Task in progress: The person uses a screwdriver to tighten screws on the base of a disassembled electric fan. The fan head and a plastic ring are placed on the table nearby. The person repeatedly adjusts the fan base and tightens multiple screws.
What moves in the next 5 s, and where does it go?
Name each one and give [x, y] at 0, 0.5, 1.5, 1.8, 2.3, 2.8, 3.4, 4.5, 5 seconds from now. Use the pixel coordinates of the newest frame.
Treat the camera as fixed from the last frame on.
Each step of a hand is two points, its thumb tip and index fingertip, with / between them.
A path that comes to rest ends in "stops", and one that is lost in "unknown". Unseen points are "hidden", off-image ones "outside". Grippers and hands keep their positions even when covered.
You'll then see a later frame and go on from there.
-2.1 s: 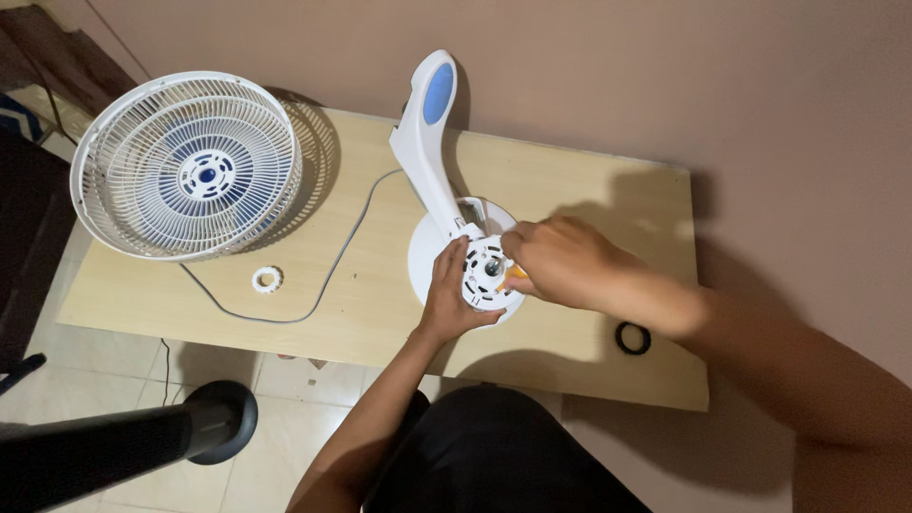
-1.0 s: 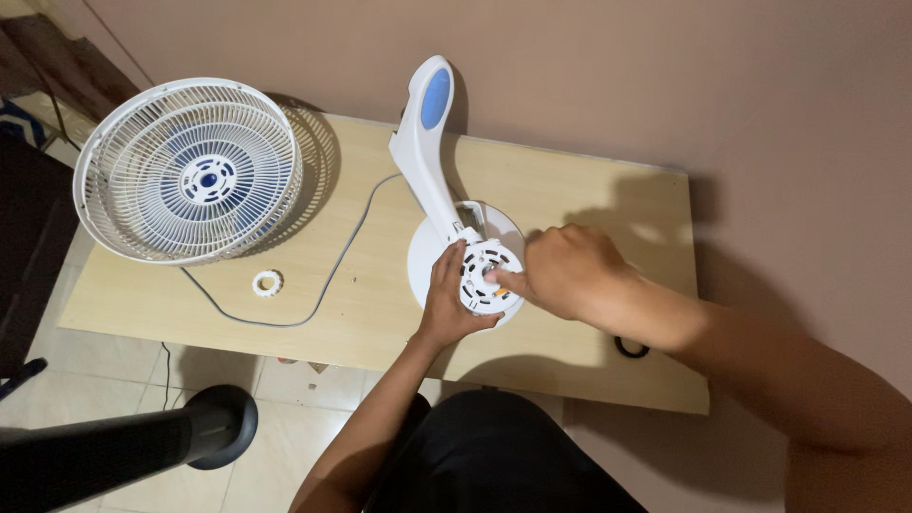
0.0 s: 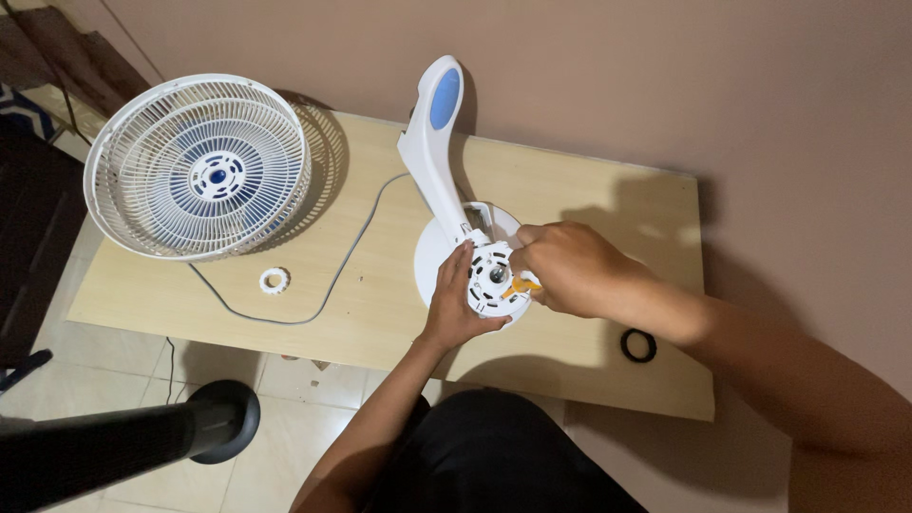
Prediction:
left hand: [505, 321]/[467, 243] [505, 322]/[467, 243] [507, 321]/[464, 242] [511, 325]/[463, 241] [513, 326]/[466, 243] [513, 325]/[468, 243] [512, 325]/[468, 244] [512, 325]/[465, 244] [507, 304]/[485, 274]
right hand: [535, 295]/[519, 274] [526, 282]/[549, 265] [531, 293]/[508, 250] [526, 287]/[550, 277] [521, 284]/[567, 280] [525, 300]/[510, 259] [554, 287]/[519, 272] [520, 281]/[544, 263] [516, 284]/[545, 252]

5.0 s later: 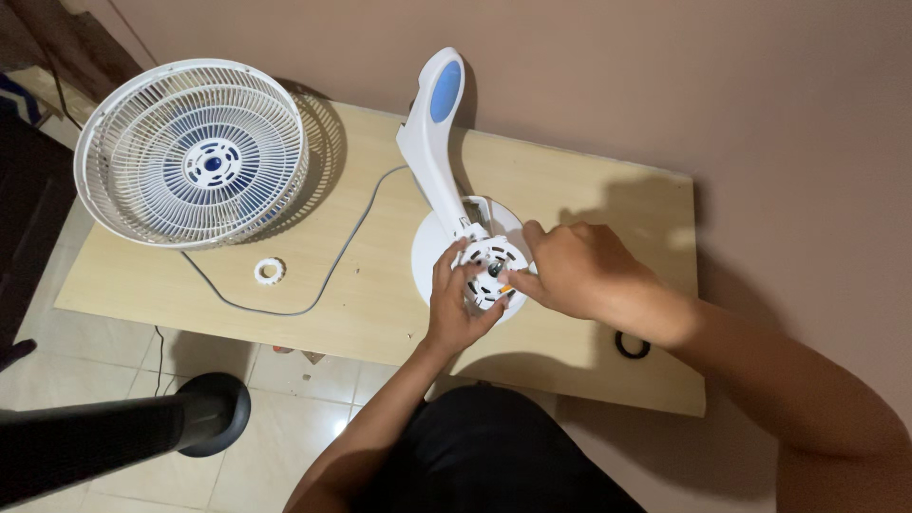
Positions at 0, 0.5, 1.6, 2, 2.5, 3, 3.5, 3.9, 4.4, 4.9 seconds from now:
orange and white screwdriver: [509, 288] [522, 277] [525, 278] [547, 268] [563, 225] [569, 244] [567, 246] [566, 248] [563, 249] [556, 246]
small metal screw: hidden hidden hidden hidden hidden [355, 292] [361, 273] stops
left hand: [505, 299]/[482, 269] [500, 303]/[498, 284] [496, 296]/[500, 287] [499, 291]/[494, 288] [449, 276]/[449, 270] [362, 289]/[362, 282] [362, 277]/[362, 268] [365, 281]/[359, 264] [397, 315]/[394, 297] [427, 335]/[420, 332]
right hand: [515, 279]/[544, 248] [528, 286]/[514, 241] [542, 285]/[526, 266] [564, 275]/[558, 255] [607, 236]/[599, 233] [607, 256]/[598, 258] [602, 259]/[594, 263] [600, 265]/[594, 264] [597, 271]/[586, 267] [593, 264]/[589, 258]

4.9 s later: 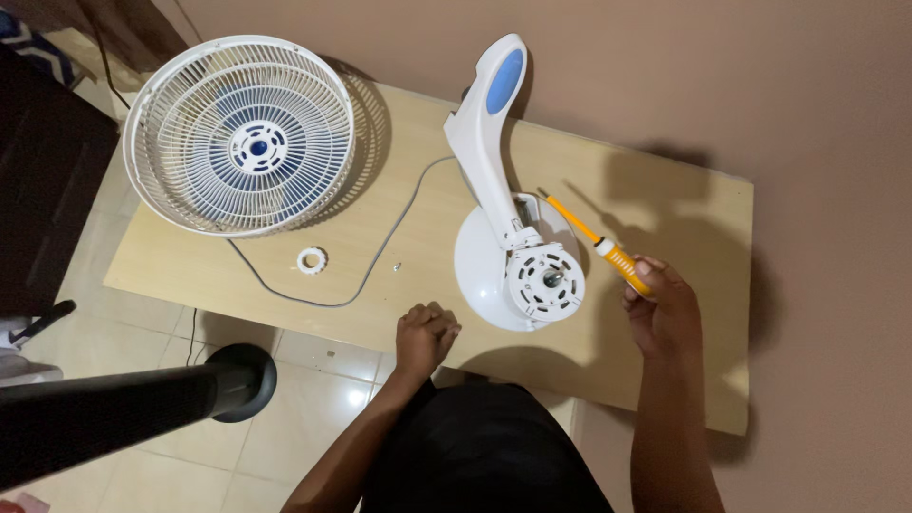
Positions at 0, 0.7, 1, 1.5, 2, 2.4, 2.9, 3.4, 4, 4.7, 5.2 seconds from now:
orange and white screwdriver: [604, 247] [599, 269] [586, 262] [579, 256] [579, 255] [578, 255] [568, 255] [549, 267] [545, 271] [556, 262] [546, 255]
left hand: [458, 328]/[452, 325] [555, 309]/[521, 256] [547, 301]/[524, 264] [545, 298]/[527, 267] [545, 297]/[528, 269] [546, 299]/[530, 273] [544, 300]/[527, 273] [544, 300]/[527, 270] [545, 298]/[524, 265] [540, 275]/[539, 246] [544, 273]/[530, 244]
right hand: [644, 268]/[639, 261] [609, 272]/[611, 247] [598, 265]/[595, 243] [588, 261]/[585, 235] [587, 258]/[588, 231] [580, 257]/[580, 230] [556, 264]/[601, 238] [549, 281]/[545, 257] [544, 256]/[549, 227] [568, 270]/[551, 250] [548, 273]/[548, 246]

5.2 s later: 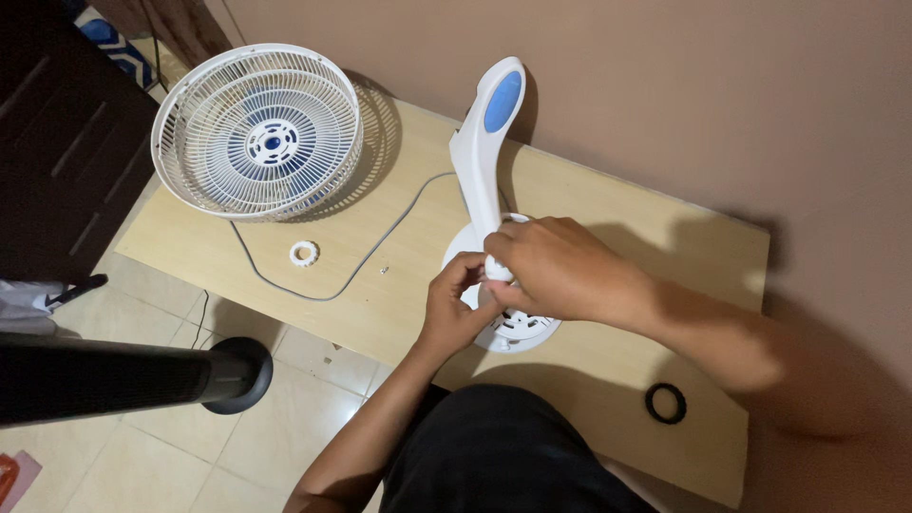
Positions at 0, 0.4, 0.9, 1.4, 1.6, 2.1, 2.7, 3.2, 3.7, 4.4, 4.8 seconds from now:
orange and white screwdriver: [497, 271] [498, 271] [502, 278] [501, 299] [498, 291] [500, 289] [503, 279] [499, 287] [505, 275] [511, 269] [508, 285]
left hand: [506, 293]/[495, 262] [497, 290]/[492, 267] [525, 351]/[489, 256] [524, 346]/[495, 262] [524, 347]/[492, 262] [525, 350]/[489, 263] [526, 349]/[484, 260] [523, 343]/[490, 261] [521, 336]/[493, 250] stops
right hand: [497, 288]/[502, 262] [490, 293]/[473, 230] [513, 283]/[495, 267] [512, 314]/[495, 300] [504, 305]/[481, 269] [509, 293]/[494, 271] [501, 286]/[517, 248] [505, 298]/[489, 269] [513, 284]/[498, 255] [511, 279]/[515, 240] [520, 286]/[495, 278]

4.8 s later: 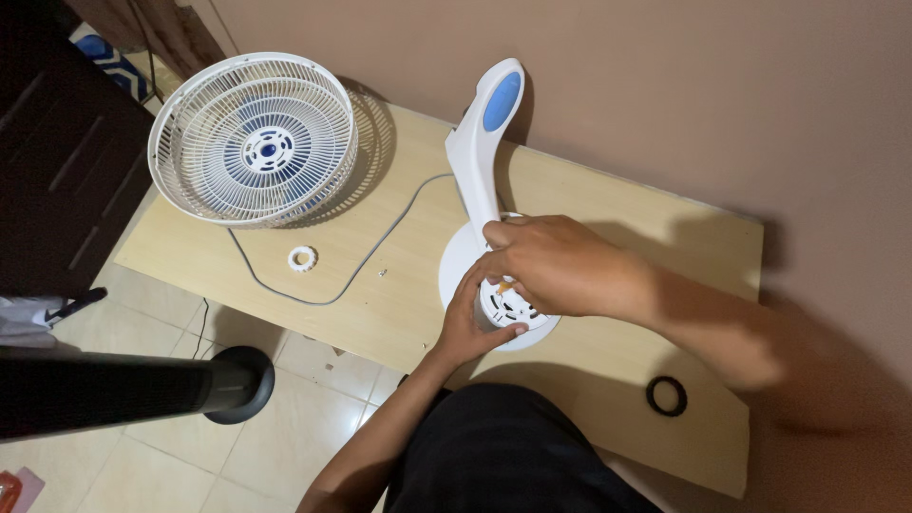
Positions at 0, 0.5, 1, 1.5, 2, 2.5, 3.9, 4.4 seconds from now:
left hand: [522, 329]/[494, 261] [521, 330]/[489, 259] [521, 330]/[490, 260] [519, 329]/[495, 264] [520, 330]/[497, 266] [521, 328]/[503, 271] [495, 306]/[501, 289] [493, 304]/[500, 288]
right hand: [517, 284]/[492, 277] [504, 274]/[509, 253] [522, 279]/[515, 255] [507, 278]/[520, 254] [496, 276]/[523, 251] [495, 275]/[517, 238] [521, 287]/[506, 252] [516, 282]/[512, 255]

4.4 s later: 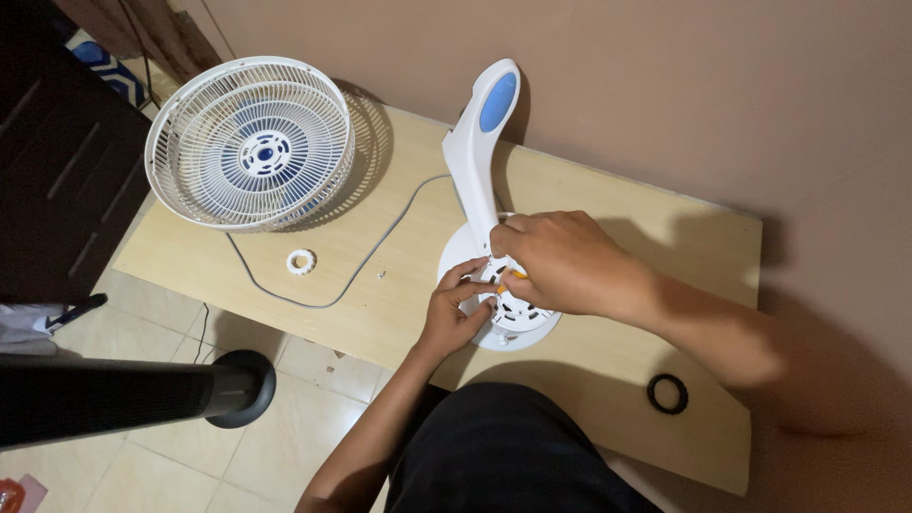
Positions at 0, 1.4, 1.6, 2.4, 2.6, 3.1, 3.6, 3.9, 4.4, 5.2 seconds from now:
orange and white screwdriver: [510, 278] [512, 246] [515, 249] [508, 248] [505, 251] [514, 251] [511, 248] [511, 249] [508, 245] [520, 245]
left hand: [490, 303]/[497, 286] [502, 269]/[509, 249] [505, 272]/[510, 249] [501, 268]/[508, 247] [501, 266]/[502, 245] [510, 266]/[510, 246] [507, 263]/[511, 242] [501, 263]/[509, 243] [501, 264]/[507, 241] [488, 293]/[499, 280]
right hand: [511, 279]/[507, 252] [516, 260]/[505, 214] [511, 250]/[503, 209] [516, 249]/[502, 222] [507, 251]/[495, 221] [505, 254]/[506, 223] [509, 252]/[517, 219] [517, 245]/[518, 213] [509, 243]/[508, 206] [525, 238]/[525, 199]

